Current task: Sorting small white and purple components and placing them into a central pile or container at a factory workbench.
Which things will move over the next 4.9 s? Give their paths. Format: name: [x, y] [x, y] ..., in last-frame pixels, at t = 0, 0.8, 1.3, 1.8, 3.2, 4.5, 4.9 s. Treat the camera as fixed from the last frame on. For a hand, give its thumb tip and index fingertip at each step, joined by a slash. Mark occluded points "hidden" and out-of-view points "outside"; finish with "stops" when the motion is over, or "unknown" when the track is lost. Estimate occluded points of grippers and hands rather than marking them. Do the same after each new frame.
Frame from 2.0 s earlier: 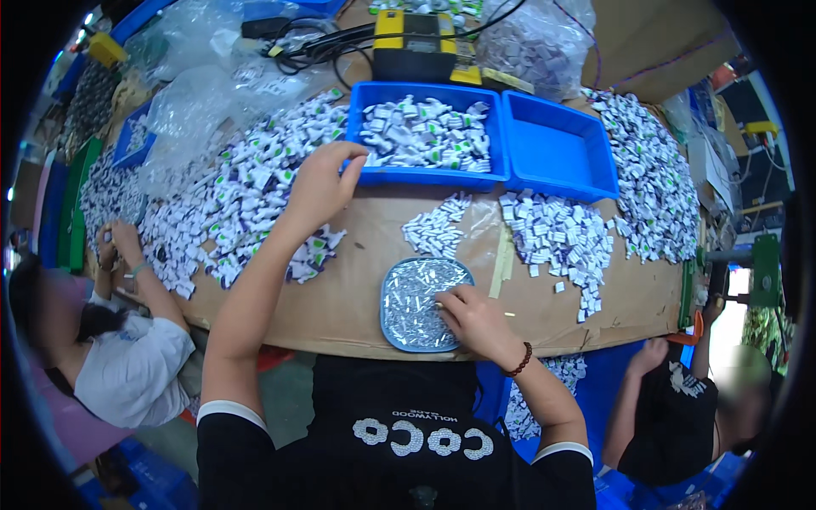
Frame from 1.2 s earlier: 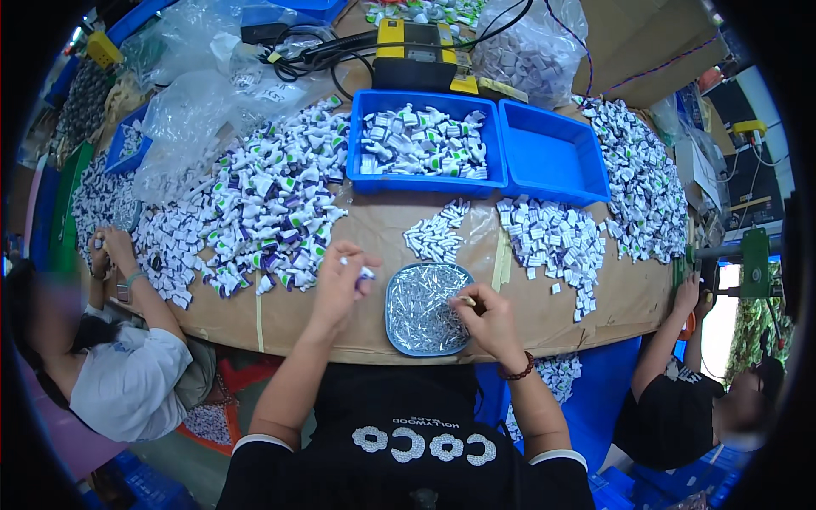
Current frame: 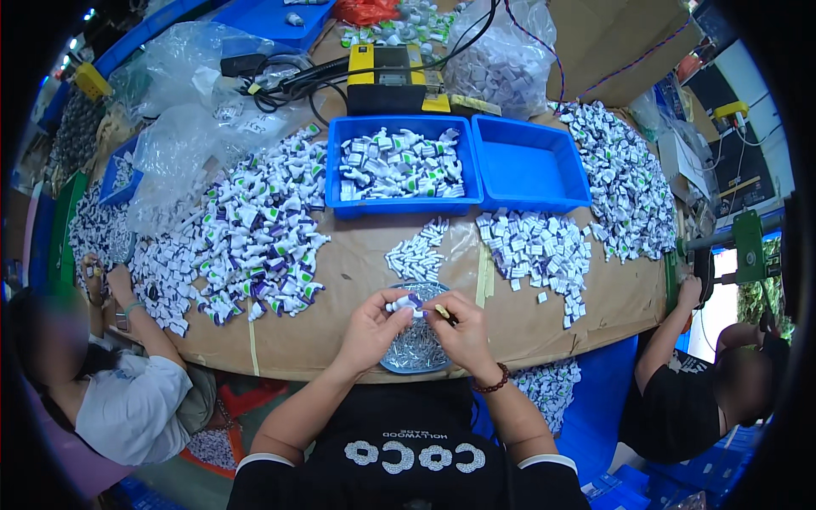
small yellow-tipped hand tool: [442, 311] [437, 251] [470, 263] [459, 294] [449, 316] [526, 280] [528, 280]
white and purple toy body: [407, 305] [384, 285] [403, 286] [419, 294] [425, 308] stops
small white plastic limb: hidden hidden [444, 276] [434, 293] hidden [447, 315] [441, 316]
left hand: [406, 311]/[408, 294] [388, 289]/[389, 275] [402, 286]/[405, 279] [417, 298]/[420, 286] [431, 330]/[435, 311] [430, 314]/[432, 301] [421, 313]/[428, 303]
right hand: [430, 314]/[427, 309] [447, 254]/[443, 249] [441, 282]/[439, 274] [442, 300]/[438, 292] [454, 318]/[441, 305] [521, 285]/[527, 282] [513, 282]/[518, 273]

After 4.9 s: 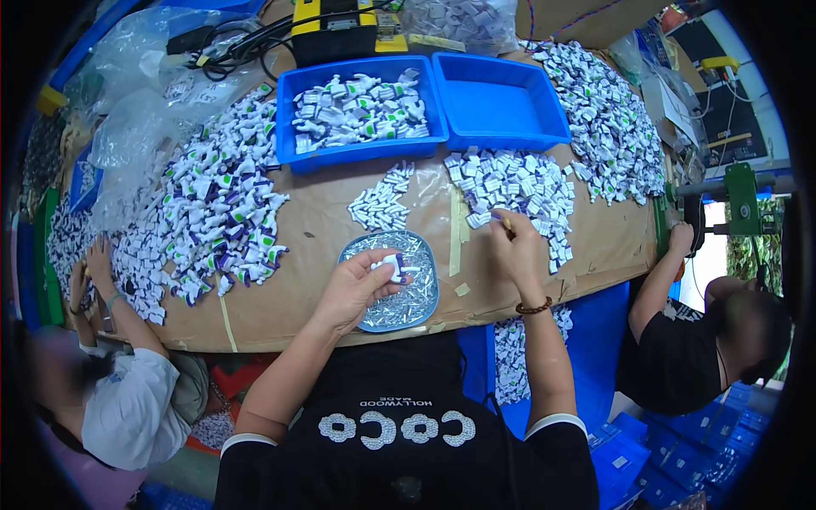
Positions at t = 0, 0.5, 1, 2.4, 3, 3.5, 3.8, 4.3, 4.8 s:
small yellow-tipped hand tool: [506, 224] [451, 243] [446, 256] [398, 288] [377, 264] [419, 233] [398, 259] [399, 269] [440, 258]
white and purple toy body: [390, 265] [388, 265] [386, 267] [383, 276] [371, 262] hidden hidden hidden hidden
square white and purple plastic piece: [495, 217] [412, 251] [406, 261] hidden hidden hidden hidden hidden hidden
left hand: [388, 267]/[396, 256] [384, 266]/[394, 258] [384, 268]/[390, 259] [378, 260]/[394, 277] [363, 249]/[377, 263] [306, 110]/[296, 110] [274, 163]/[269, 160] [285, 208]/[283, 194] [326, 235]/[322, 225]
right hand: [490, 227]/[494, 217] [415, 261]/[417, 244] [415, 269]/[414, 263] [395, 299]/[383, 255] [377, 273]/[366, 248] [413, 246]/[410, 216] [408, 270]/[405, 256] [402, 275]/[401, 269] [420, 265]/[416, 252]

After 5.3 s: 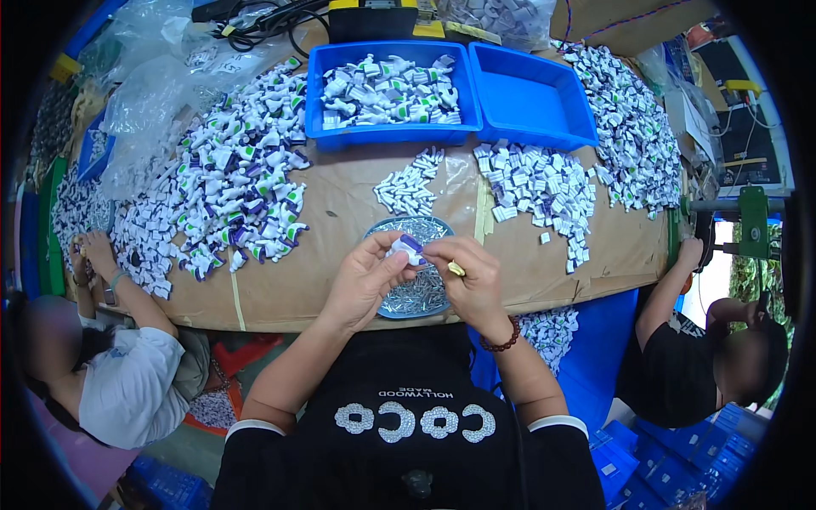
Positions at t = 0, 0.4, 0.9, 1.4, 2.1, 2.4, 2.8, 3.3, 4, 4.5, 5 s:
small yellow-tipped hand tool: [456, 269] [456, 260] [476, 207] [433, 192] [462, 230] [460, 245] [464, 267] [457, 267] [448, 286] [497, 218] [505, 240]
white and purple toy body: [405, 250] [403, 251] [377, 220] [370, 219] [405, 239] [407, 246] [414, 254] [418, 257] [418, 263] [410, 253] [427, 251]
small white plastic limb: hidden hidden hidden hidden [426, 235] [424, 245] hidden hidden hidden hidden [449, 259]
left hand: [400, 257]/[405, 238] [401, 258]/[403, 241] [379, 227]/[383, 212] [372, 224]/[374, 212] [406, 243]/[411, 233] [405, 249]/[412, 242] [406, 252]/[417, 253] [421, 270]/[426, 246] [413, 265]/[417, 253] [410, 260]/[413, 246] [422, 253]/[430, 244]
right hand: [432, 260]/[427, 250] [429, 255]/[427, 248] [456, 211]/[458, 207] [438, 199]/[432, 189] [430, 244]/[425, 233] [432, 253]/[424, 241] [439, 261]/[429, 250] [447, 260]/[433, 245] [458, 274]/[441, 252] [497, 221]/[504, 211] [465, 237]/[467, 221]

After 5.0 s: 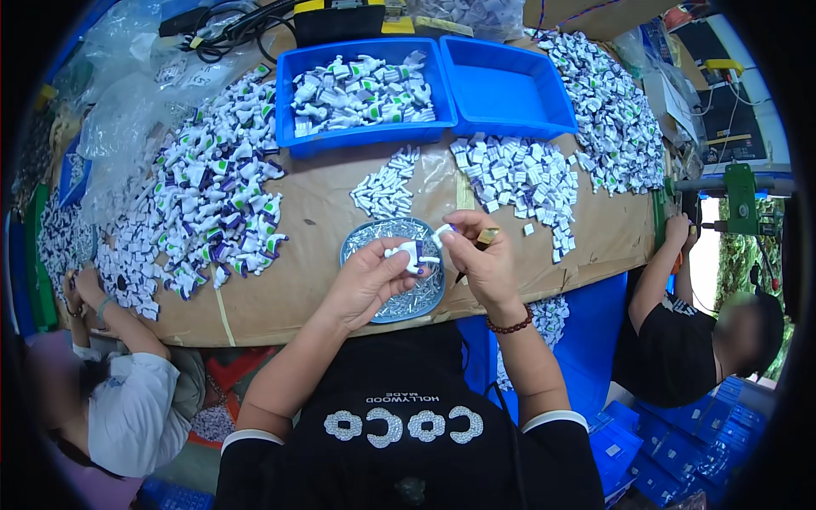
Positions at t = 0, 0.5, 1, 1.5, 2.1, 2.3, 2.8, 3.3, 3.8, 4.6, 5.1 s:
small yellow-tipped hand tool: [486, 237] [478, 243] [469, 255] [462, 261] [423, 245] [416, 277] [406, 300] [391, 283] [398, 252] [395, 249] [431, 236]
white and purple toy body: [407, 254] [405, 254] [401, 260] [401, 266] [399, 273] [383, 268] [394, 287] [383, 278] [382, 256] [386, 248] hidden
square white and purple plastic piece: [442, 235] [433, 239] [422, 257] [419, 266] [410, 286] hidden hidden hidden hidden hidden hidden
left hand: [402, 256]/[410, 246] [399, 254]/[406, 245] [393, 259]/[402, 252] [403, 274]/[404, 259] [403, 275]/[409, 275] [377, 248]/[398, 268] [385, 267]/[404, 290] [371, 262]/[392, 277] [374, 229]/[400, 266] [376, 230]/[391, 253] [340, 111]/[341, 106]
right hand: [445, 237]/[446, 221] [435, 243]/[438, 231] [429, 263]/[429, 255] [425, 272]/[426, 267] [419, 261]/[410, 234] [415, 288]/[403, 250] [406, 308]/[391, 268] [391, 294]/[377, 265] [395, 266]/[380, 237] [397, 256]/[387, 236] [428, 246]/[423, 233]

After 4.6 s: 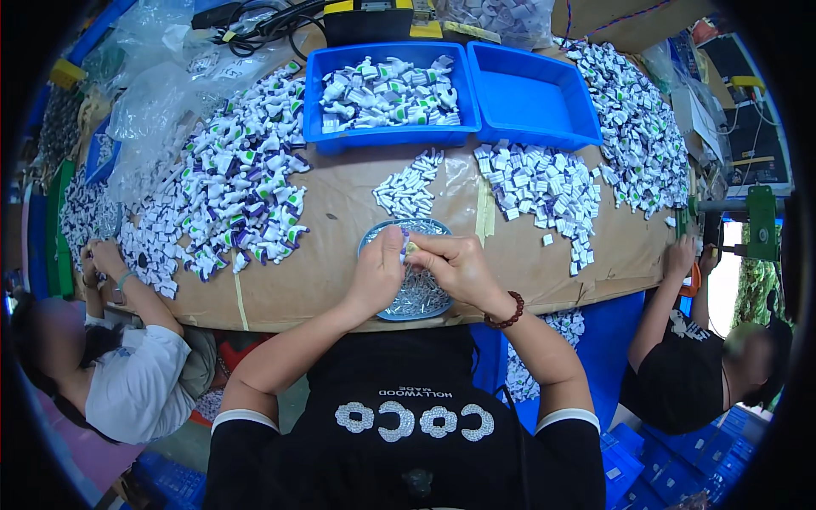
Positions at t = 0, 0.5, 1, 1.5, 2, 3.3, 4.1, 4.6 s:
small yellow-tipped hand tool: [412, 247] [448, 238] [423, 266] [442, 261] [435, 260] [428, 257] [428, 257] [452, 227]
white and purple toy body: hidden hidden hidden [308, 191] [398, 276] [392, 250] [392, 250] [380, 240]
left hand: [394, 227]/[408, 252] [365, 110]/[367, 106] [298, 195]/[296, 180] [314, 202]/[314, 192] [413, 278]/[414, 277] [393, 256]/[396, 242] [393, 256]/[397, 240] [379, 246]/[381, 230]
right hand: [412, 255]/[405, 234] [444, 248]/[441, 234] [430, 270]/[432, 268] [435, 271]/[439, 265] [423, 277]/[425, 271] [416, 263]/[417, 258] [415, 260]/[421, 256] [425, 234]/[429, 228]

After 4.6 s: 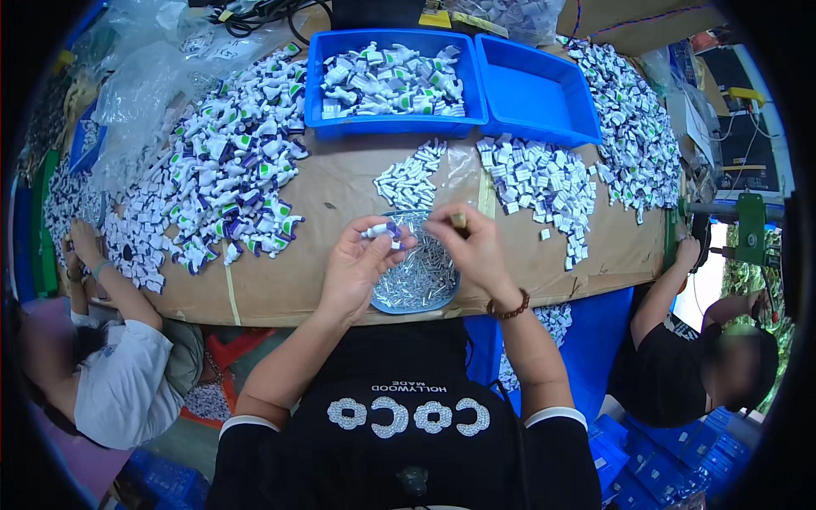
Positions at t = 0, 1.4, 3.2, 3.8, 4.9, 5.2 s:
small yellow-tipped hand tool: [458, 221] [433, 186] [449, 271] [438, 289] [518, 223] [480, 240]
white and purple toy body: [384, 232] [385, 240] [408, 255] [406, 266] [408, 255] [411, 254]
square white and purple plastic piece: hidden hidden hidden hidden [493, 219] [439, 235]
left hand: [383, 238]/[385, 222] [388, 245]/[391, 230] [414, 270]/[418, 246] [411, 275]/[414, 264] [406, 255]/[415, 245] [406, 254]/[415, 249]
right hand: [430, 227]/[434, 221] [437, 196]/[433, 182] [442, 269]/[430, 252] [440, 279]/[431, 264] [486, 228]/[489, 215] [441, 246]/[444, 227]

